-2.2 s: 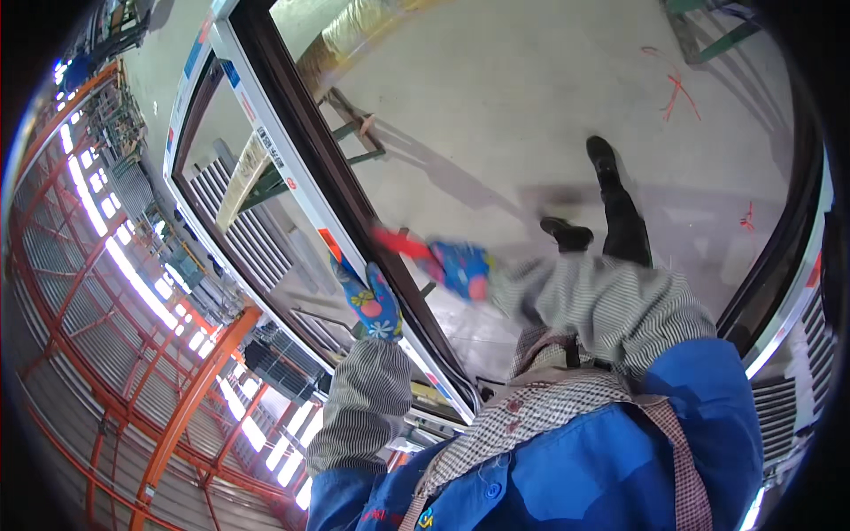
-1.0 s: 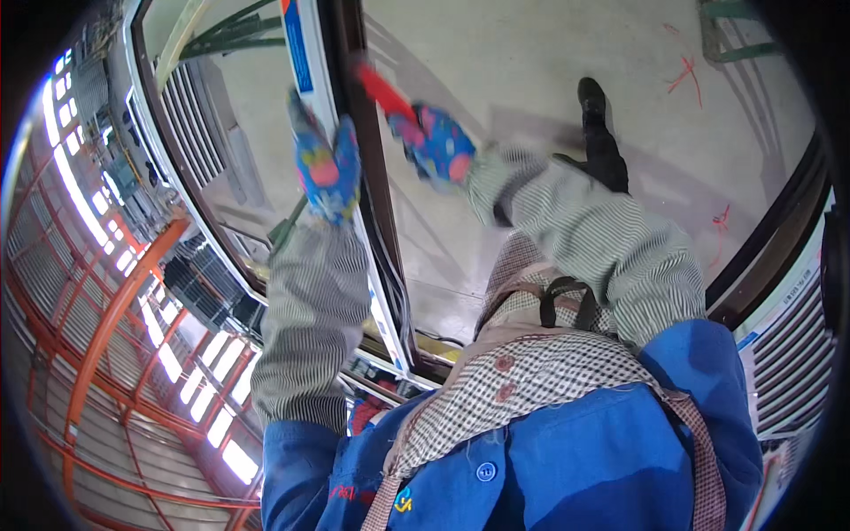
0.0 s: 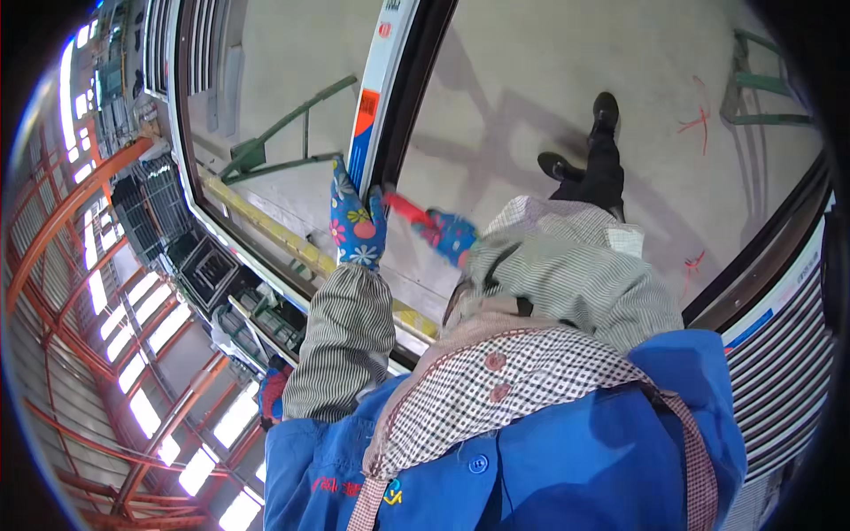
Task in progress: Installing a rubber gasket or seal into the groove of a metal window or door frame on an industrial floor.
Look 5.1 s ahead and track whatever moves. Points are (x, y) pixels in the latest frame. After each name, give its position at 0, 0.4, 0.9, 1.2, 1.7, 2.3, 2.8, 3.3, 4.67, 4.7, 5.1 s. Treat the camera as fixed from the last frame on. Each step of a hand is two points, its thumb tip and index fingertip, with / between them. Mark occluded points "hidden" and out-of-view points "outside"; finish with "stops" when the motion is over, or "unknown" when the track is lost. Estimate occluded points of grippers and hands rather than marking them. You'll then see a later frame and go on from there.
red-handled seal roller tool: (414, 215) (412, 232) (414, 243) (438, 225) (428, 210) (464, 131) (451, 80) (436, 204) (420, 159) (423, 157) (388, 249)
left hand: (374, 192)/(338, 163) (369, 197)/(341, 179) (371, 220)/(345, 199) (373, 219)/(351, 201) (360, 221)/(356, 200) (362, 219)/(353, 199) (393, 164)/(373, 155) (420, 225)/(422, 196) (411, 182)/(407, 165) (419, 172)/(410, 157) (384, 260)/(373, 253)
right hand: (414, 227)/(424, 226) (411, 246)/(422, 242) (414, 255)/(421, 245) (443, 243)/(461, 236) (430, 227)/(447, 223) (462, 146)/(475, 165) (444, 83)/(465, 105) (416, 99)/(390, 86) (346, 197)/(318, 201) (344, 197)/(316, 200) (341, 191)/(311, 193)

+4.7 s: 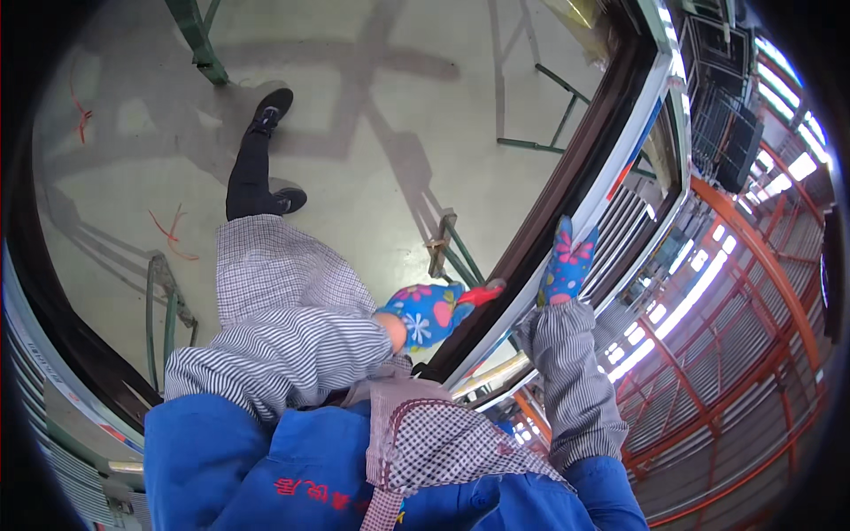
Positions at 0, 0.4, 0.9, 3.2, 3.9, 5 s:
red-handled seal roller tool: (471, 297) (548, 164) (602, 55) (572, 52) (517, 33) hidden
left hand: (479, 298)/(483, 274) (561, 170)/(570, 154) (606, 71)/(579, 82) (575, 58)/(558, 71) unknown
right hand: (561, 225)/(588, 215) (560, 231)/(588, 223) (551, 225)/(570, 215) (500, 290)/(522, 274) (498, 59)/(475, 48) unknown

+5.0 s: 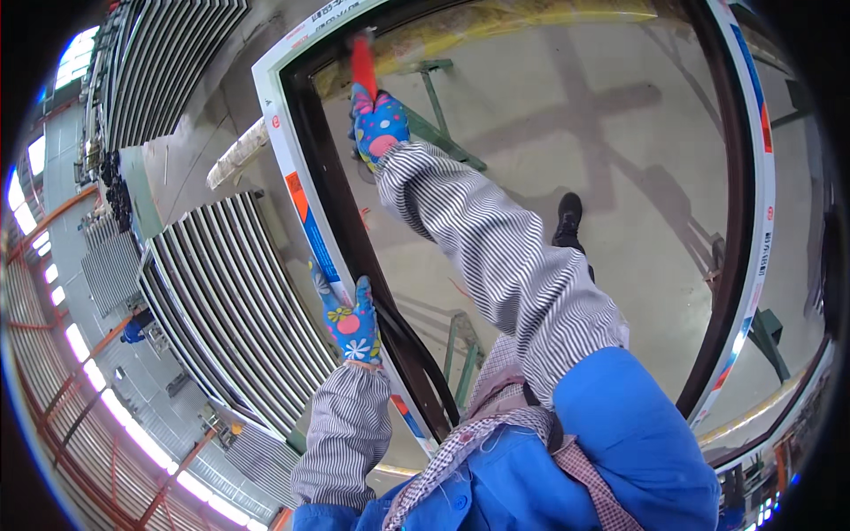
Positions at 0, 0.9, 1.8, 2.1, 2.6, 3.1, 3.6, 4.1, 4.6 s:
red-handled seal roller tool: (365, 80) (304, 97) (474, 32) (651, 19) (343, 154) (388, 255) (429, 349) (438, 353) (422, 360)
right hand: (350, 95)/(353, 113) (310, 108)/(319, 130) (481, 22)/(470, 49) (647, 10)/(624, 22) (341, 160)/(359, 173) (390, 263)/(385, 255) (442, 364)/(447, 356) (439, 374)/(441, 358) (422, 382)/(425, 364)

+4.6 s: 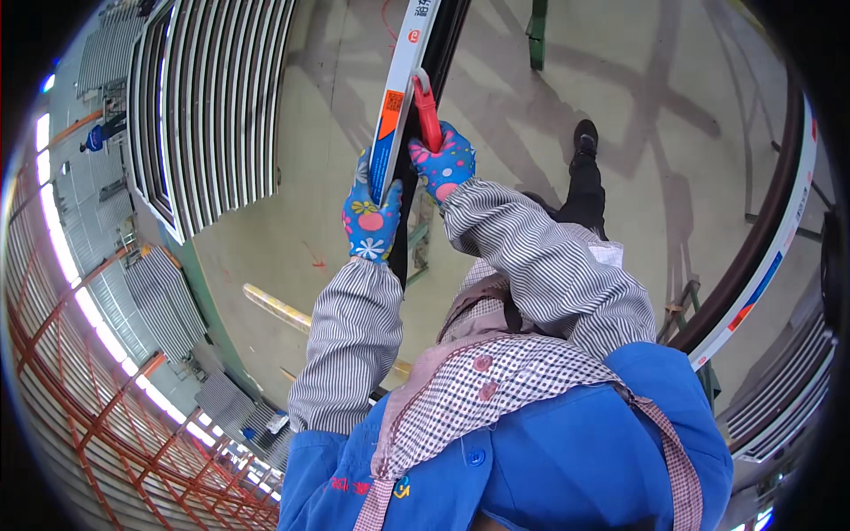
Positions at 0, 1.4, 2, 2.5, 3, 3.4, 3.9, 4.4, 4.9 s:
red-handled seal roller tool: (428, 119) (417, 196) (417, 121) (408, 148) (396, 249) (411, 165) (442, 71) (424, 188) (471, 52)
left hand: (400, 185)/(365, 156) (402, 127)/(365, 96) (398, 40)/(371, 27) (398, 46)/(374, 35) (404, 36)/(383, 24) (394, 36)/(386, 31) (379, 49)/(389, 44) (391, 59)/(387, 56) (386, 248)/(346, 230)
right hand: (410, 144)/(424, 132) (423, 200)/(422, 208) (417, 117)/(416, 116) (412, 141)/(414, 147) (400, 254)/(405, 252) (412, 164)/(421, 169) (433, 71)/(434, 85) (420, 179)/(429, 187) (459, 19)/(452, 46)

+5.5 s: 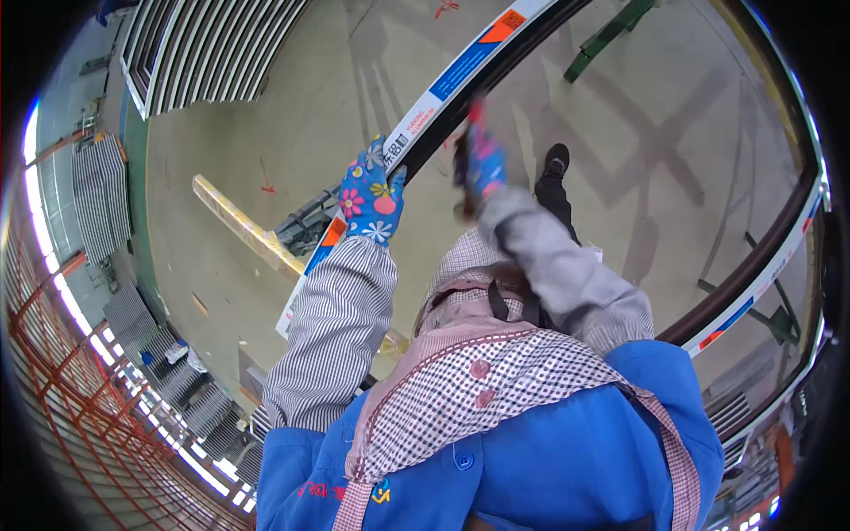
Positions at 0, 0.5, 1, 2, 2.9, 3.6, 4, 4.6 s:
red-handled seal roller tool: (474, 149) (442, 189) (435, 198) (434, 186) (430, 182) (449, 199) (414, 200) (472, 184)
left hand: (400, 168)/(376, 138) (400, 171)/(380, 134) (403, 169)/(382, 132) (396, 178)/(374, 141) (397, 183)/(371, 141) (398, 185)/(371, 145) (392, 170)/(379, 144) (402, 169)/(381, 146)
right hand: (467, 127)/(456, 148) (428, 181)/(427, 201) (431, 178)/(424, 200) (410, 170)/(418, 163) (413, 163)/(420, 155) (453, 162)/(444, 164) (410, 199)/(415, 212) (454, 149)/(452, 174)

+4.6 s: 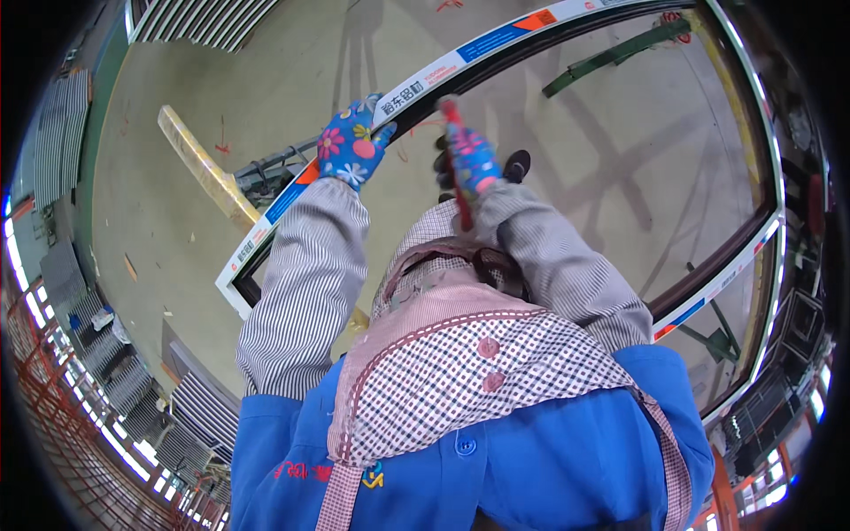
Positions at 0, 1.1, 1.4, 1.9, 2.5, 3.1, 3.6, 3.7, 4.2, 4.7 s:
red-handled seal roller tool: (458, 153) (602, 80) (556, 65) (377, 180) (312, 193) (310, 195) (382, 164) (396, 114) (323, 165) (273, 232)
left hand: (393, 126)/(377, 100) (392, 127)/(383, 100) (401, 115)/(388, 90) (369, 169)/(366, 165) (317, 179)/(317, 186) (313, 187)/(313, 185) (393, 166)/(384, 158) (409, 115)/(404, 104) (372, 141)/(371, 132) (350, 190)/(352, 180)
right hand: (451, 116)/(439, 141) (605, 41)/(585, 58) (554, 10)/(529, 32) (366, 126)/(325, 93) (339, 146)/(309, 131) (319, 163)/(285, 150) (300, 162)/(263, 155) (294, 167)/(258, 163) (262, 128)/(258, 130) (279, 125)/(275, 126)

